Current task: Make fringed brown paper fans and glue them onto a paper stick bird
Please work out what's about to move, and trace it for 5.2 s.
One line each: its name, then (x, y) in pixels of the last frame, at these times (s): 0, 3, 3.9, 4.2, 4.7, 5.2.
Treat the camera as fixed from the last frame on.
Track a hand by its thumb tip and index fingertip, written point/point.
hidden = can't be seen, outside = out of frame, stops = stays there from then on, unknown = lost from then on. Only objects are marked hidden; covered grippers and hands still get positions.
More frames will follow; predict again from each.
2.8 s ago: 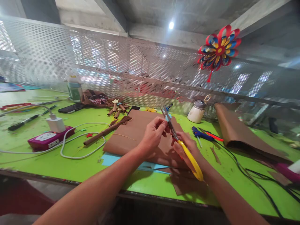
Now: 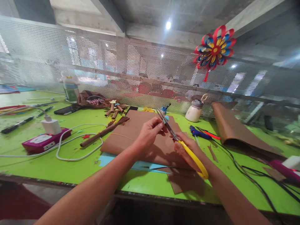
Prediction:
scissors with yellow and red handles: (181, 143) (184, 141) (197, 141) (200, 142) (209, 147) (209, 147)
small light blue paper star: (164, 121) (164, 123) (167, 124) (167, 125) stops
left hand: (165, 124)/(165, 127) (166, 124)/(165, 129) (169, 125)/(166, 131) (167, 125)/(166, 133) (168, 127)/(169, 134) (168, 129)/(170, 135)
right hand: (174, 143)/(171, 139) (176, 136)/(174, 137) (197, 132)/(199, 129) (171, 127)/(168, 128) stops

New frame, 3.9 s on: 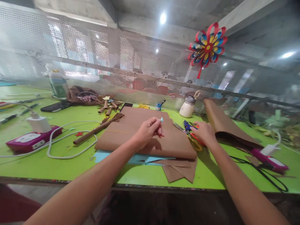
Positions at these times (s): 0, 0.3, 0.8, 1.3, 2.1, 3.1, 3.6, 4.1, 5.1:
scissors with yellow and red handles: (190, 136) (193, 137) (202, 141) stops
small light blue paper star: (162, 120) (162, 121) (162, 123) (163, 123) (163, 125) (160, 122) (161, 124) (162, 125) (163, 127)
left hand: (164, 121)/(161, 127) (163, 121)/(161, 128) (163, 123)/(164, 130) (163, 125)/(165, 130) (164, 126)/(163, 130) (160, 123)/(160, 125) (162, 126)/(159, 121) (162, 126)/(159, 126) (163, 127)/(162, 129)
right hand: (190, 128)/(192, 125) (166, 123)/(164, 124) (164, 124)/(163, 125) (165, 125)/(163, 125) (165, 128)/(163, 125) (163, 128)/(159, 128) (167, 124)/(164, 126) (165, 130)/(164, 130) (168, 125)/(166, 127)

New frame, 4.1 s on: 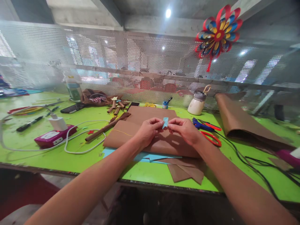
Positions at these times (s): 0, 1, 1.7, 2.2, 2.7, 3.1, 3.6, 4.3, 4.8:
left hand: (165, 123)/(163, 123) (166, 124)/(166, 126) (165, 124)/(164, 125) (164, 123)/(164, 125) (164, 123)/(163, 125) (164, 123)/(163, 124) (166, 124)/(165, 127) (166, 124)/(169, 127) (167, 125)/(166, 126)

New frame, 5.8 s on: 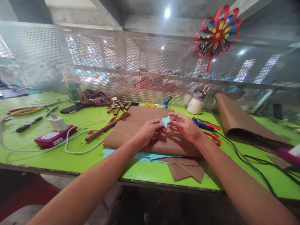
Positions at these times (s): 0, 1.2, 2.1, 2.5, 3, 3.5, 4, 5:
small light blue paper star: (166, 121) (167, 126) (168, 126) (167, 127) (165, 123) (165, 120) (167, 129) (165, 126)
right hand: (172, 123)/(169, 116) (171, 128)/(168, 125) (171, 125)/(169, 117) (170, 126)/(168, 118) (170, 122)/(166, 120) (170, 122)/(170, 121) (172, 128)/(171, 127) (170, 127)/(169, 128)

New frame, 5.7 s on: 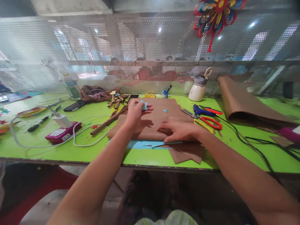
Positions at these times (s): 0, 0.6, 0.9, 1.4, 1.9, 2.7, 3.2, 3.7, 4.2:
small light blue paper star: (144, 106) (157, 120) (154, 117) (144, 112) (126, 111) (95, 109) (132, 88) hidden hidden
brown paper stick bird: (110, 121) (110, 121) (110, 121) (110, 121) (110, 121) (105, 107) (148, 77) (158, 99) (151, 106)
left hand: (146, 104)/(142, 103) (157, 122)/(159, 121) (159, 119)/(157, 119) (149, 110)/(146, 105) (103, 116)/(106, 110) (106, 111)/(100, 115) (145, 87)/(141, 94) (157, 104)/(158, 109) (155, 107)/(155, 111)

